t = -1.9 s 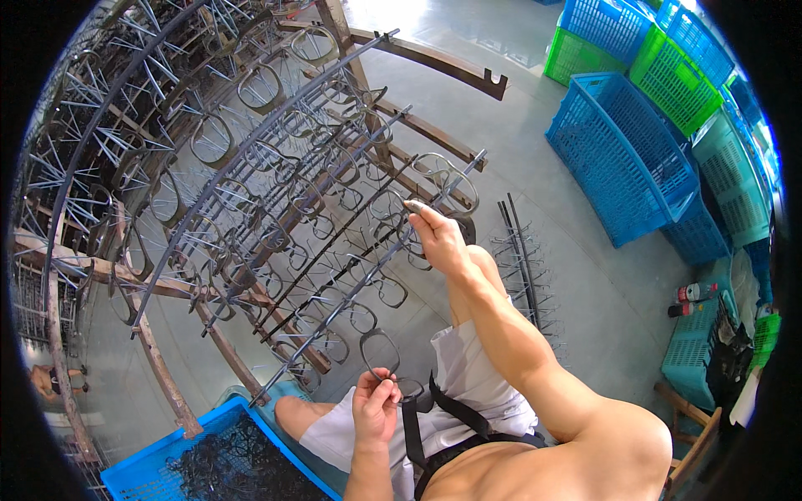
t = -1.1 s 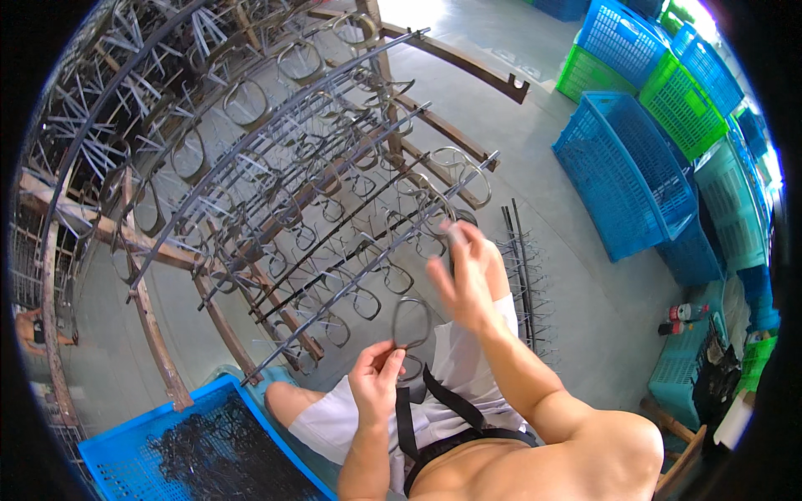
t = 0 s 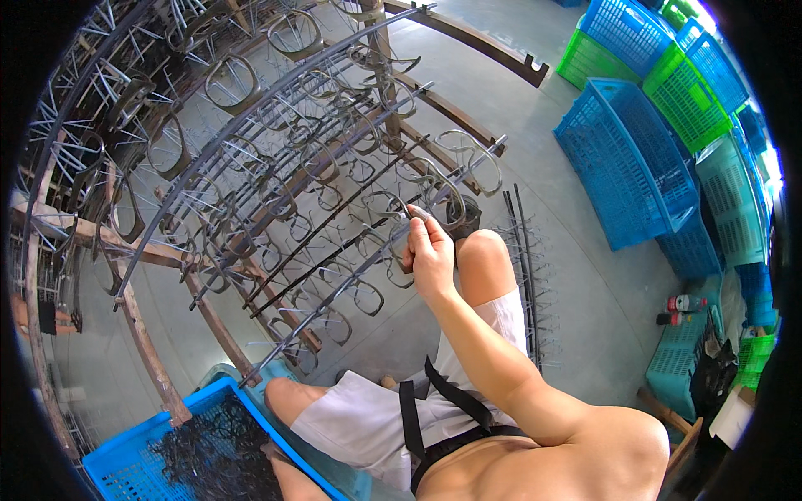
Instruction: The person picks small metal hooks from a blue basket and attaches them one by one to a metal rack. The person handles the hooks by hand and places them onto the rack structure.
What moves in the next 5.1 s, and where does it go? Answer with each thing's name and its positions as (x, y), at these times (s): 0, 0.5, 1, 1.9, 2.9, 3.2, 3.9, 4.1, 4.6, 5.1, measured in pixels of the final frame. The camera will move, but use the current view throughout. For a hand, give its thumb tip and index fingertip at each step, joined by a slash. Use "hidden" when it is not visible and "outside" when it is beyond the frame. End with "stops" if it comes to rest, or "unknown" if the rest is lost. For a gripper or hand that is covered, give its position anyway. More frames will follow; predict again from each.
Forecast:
dark eyeglass frame: (399, 222) (396, 222) (382, 228) (392, 224) (365, 246) (356, 253) (347, 254) stops
dark eyeglass frame: hidden hidden hidden (237, 461) (327, 402) (309, 421) (319, 372) (327, 362) (323, 289) (324, 287)
left hand: (265, 428)/(264, 430) (278, 437)/(275, 439) (293, 453)/(287, 454) (230, 462)/(220, 454) (330, 405)/(322, 395) (301, 425)/(302, 416) (330, 414)/(315, 406) (351, 398)/(334, 393) (262, 434)/(252, 442) (264, 446)/(252, 443)
right hand: (416, 220)/(407, 210) (412, 221)/(404, 210) (389, 234)/(389, 218) (400, 224)/(401, 206) (369, 258)/(366, 243) (366, 259)/(359, 247) (358, 274)/(359, 250) (350, 366)/(345, 328) (336, 298)/(335, 284) (334, 292)/(333, 276)

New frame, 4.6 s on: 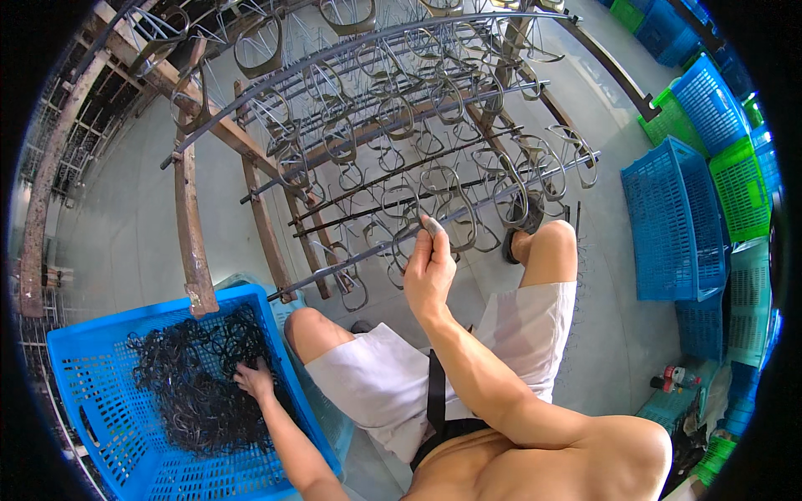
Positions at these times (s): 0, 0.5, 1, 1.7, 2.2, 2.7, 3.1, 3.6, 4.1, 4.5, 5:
dark eyeglass frame: (414, 220) (418, 219) (408, 213) (416, 214) (408, 213) (391, 221) (391, 218) (393, 216) (390, 240) stops
dark eyeglass frame: hidden hidden hidden hidden hidden (259, 385) (254, 370) (251, 330) (353, 351) (368, 363) (346, 250)
dark eyeglass frame: hidden hidden hidden hidden hidden hidden (276, 385) (287, 365) (349, 395) (338, 382) (301, 374)
left hand: (257, 361)/(243, 367) (254, 375)/(242, 368) (271, 396)/(262, 391) (273, 395)/(275, 395) (266, 394)/(265, 393) (261, 389)/(258, 383) (256, 378)/(253, 363) (281, 363)/(275, 352) (349, 404)/(360, 379) (334, 380)/(338, 380) (294, 358)/(298, 380)
right hand: (420, 235)/(422, 221) (420, 228)/(423, 213) (411, 214)/(411, 208) (420, 217)/(424, 204) (412, 217)/(410, 209) (393, 227)/(394, 214) (393, 230)/(395, 216) (401, 224)/(400, 214) (354, 344)/(326, 321) (388, 364)/(387, 356) (360, 254)/(359, 243)

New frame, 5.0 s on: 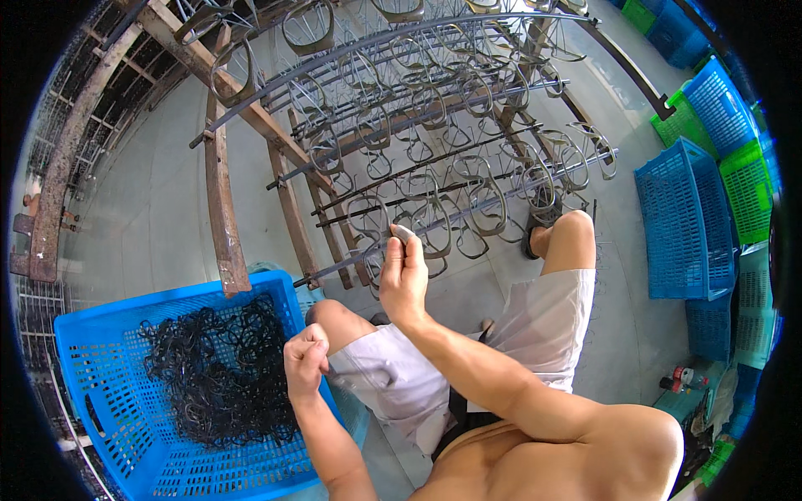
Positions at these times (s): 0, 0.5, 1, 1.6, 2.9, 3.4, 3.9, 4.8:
gray metal rod with prongs: (454, 217) (454, 217) (454, 217) (454, 217) (475, 204) hidden hidden hidden
dark eyeglass frame: (328, 361) (362, 305) (370, 300) (372, 296) (320, 316) (171, 312) hidden (380, 349)
left hand: (323, 344)/(325, 366) (342, 260)/(347, 251) (350, 260)/(351, 253) (350, 262)/(351, 256) (321, 283)/(315, 275) unknown
right hand: (392, 239)/(391, 229) (391, 232)/(395, 223) (391, 237)/(395, 226) (371, 259)/(378, 231) (596, 162)/(596, 147) unknown

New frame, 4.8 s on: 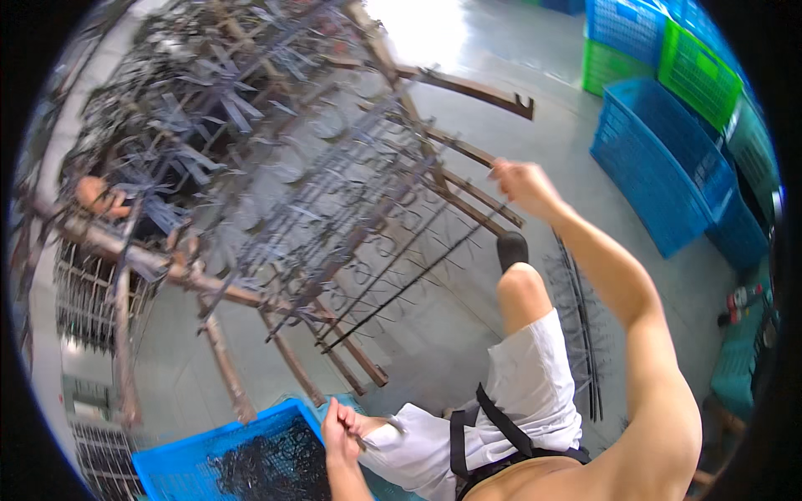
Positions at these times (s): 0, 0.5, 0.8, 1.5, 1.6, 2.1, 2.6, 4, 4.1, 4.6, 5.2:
black metal rod with prongs: (414, 281) (422, 292) (421, 297) (432, 305) (437, 300) (448, 274) (412, 308) (429, 291) stops
dark eyeglass frame: (371, 437) (349, 355) (369, 355) (376, 372) (373, 374) (381, 389) (362, 404) (403, 399) (402, 385) (533, 177) (504, 187)
left hand: (330, 401)/(340, 417) (338, 349)/(347, 351) (340, 341)/(352, 350) (350, 367)/(355, 374) (350, 367)/(355, 374) (355, 371)/(363, 378) (338, 382)/(353, 388) (269, 499)/outside (267, 500)/outside (241, 488)/(243, 491) (277, 468)/(273, 465)
right hand: (529, 141)/(524, 136) (469, 213)/(486, 214) (479, 223)/(486, 228) (492, 222)/(488, 223) (502, 219)/(497, 220) (522, 186)/(513, 182) (517, 175)/(511, 171) (425, 370)/(425, 373) (428, 357)/(430, 361) (546, 182)/(539, 178) (516, 188)/(511, 185)

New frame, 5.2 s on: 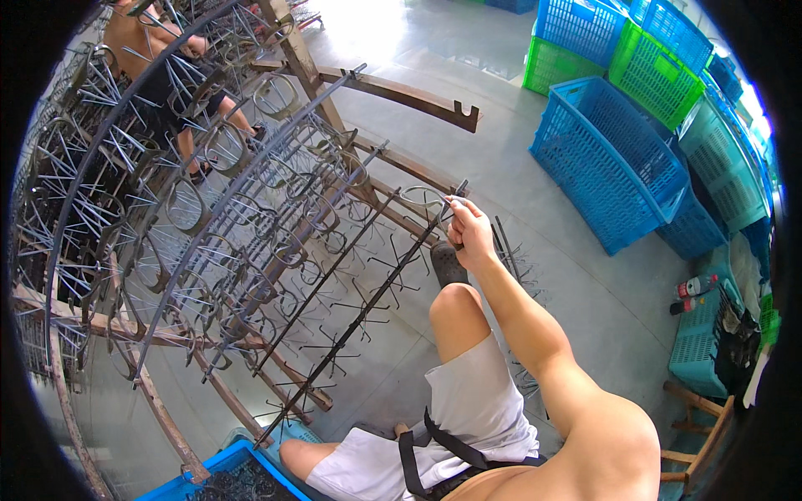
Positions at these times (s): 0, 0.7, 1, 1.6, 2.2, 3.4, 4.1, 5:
dark eyeglass frame: hidden hidden hidden hidden (252, 490) (274, 473) (404, 242) (395, 244)
dark eyeglass frame: hidden hidden hidden hidden (246, 482) (254, 465) outside (293, 462)
dark eyeglass frame: hidden hidden hidden hidden outside outside hidden (313, 495)
left hand: outside (255, 488)/(262, 489) (247, 488)/(254, 489) outside/(247, 500) outside outside/(305, 498) outside (296, 497)/(300, 485)
right hand: (454, 204)/(447, 200) (442, 228)/(436, 205) (442, 220)/(432, 210) (446, 209)/(437, 203) (456, 192)/(450, 186) (291, 473)/(296, 470) (417, 234)/(408, 230) (405, 243)/(398, 236)

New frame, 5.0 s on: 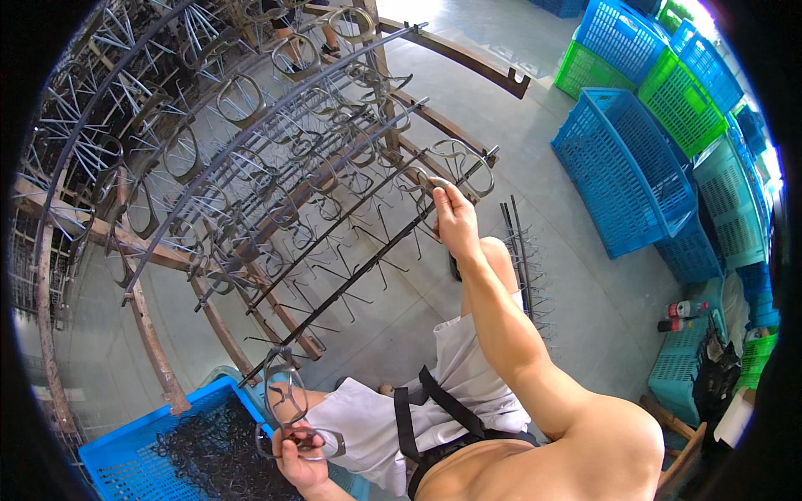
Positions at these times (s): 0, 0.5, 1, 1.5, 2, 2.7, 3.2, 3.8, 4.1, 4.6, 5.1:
dark eyeglass frame: (284, 402) (330, 380) (373, 360) (404, 228) (394, 225) (373, 235) (375, 235) (383, 232) stops
dark eyeglass frame: (281, 380) (315, 374) (330, 350) (350, 409) (362, 357) (359, 358) (369, 356) (368, 363) (371, 373) (354, 251) (337, 264)
dark eyeglass frame: (301, 442) (334, 417) (366, 397) (332, 415) (347, 418) (344, 418) (350, 414) (344, 419) (335, 425) (327, 405) (333, 395)
left hand: (283, 443)/(288, 430) (320, 414)/(322, 398) (364, 389)/(364, 373) (345, 408)/(327, 398) (346, 411)/(335, 391) (347, 409)/(338, 394) (353, 407)/(343, 390) (345, 413)/(335, 395) (340, 413)/(323, 396) (336, 412)/(316, 392) (334, 405)/(326, 394)
right hand: (437, 190)/(430, 183) (455, 191)/(451, 180) (376, 364)/(384, 308) (420, 224)/(412, 224) (405, 219)/(397, 219) (386, 237)/(381, 226) (386, 237)/(380, 225) (397, 240)/(397, 222) (379, 357)/(372, 353) (357, 252)/(355, 244) (348, 259)/(345, 251)

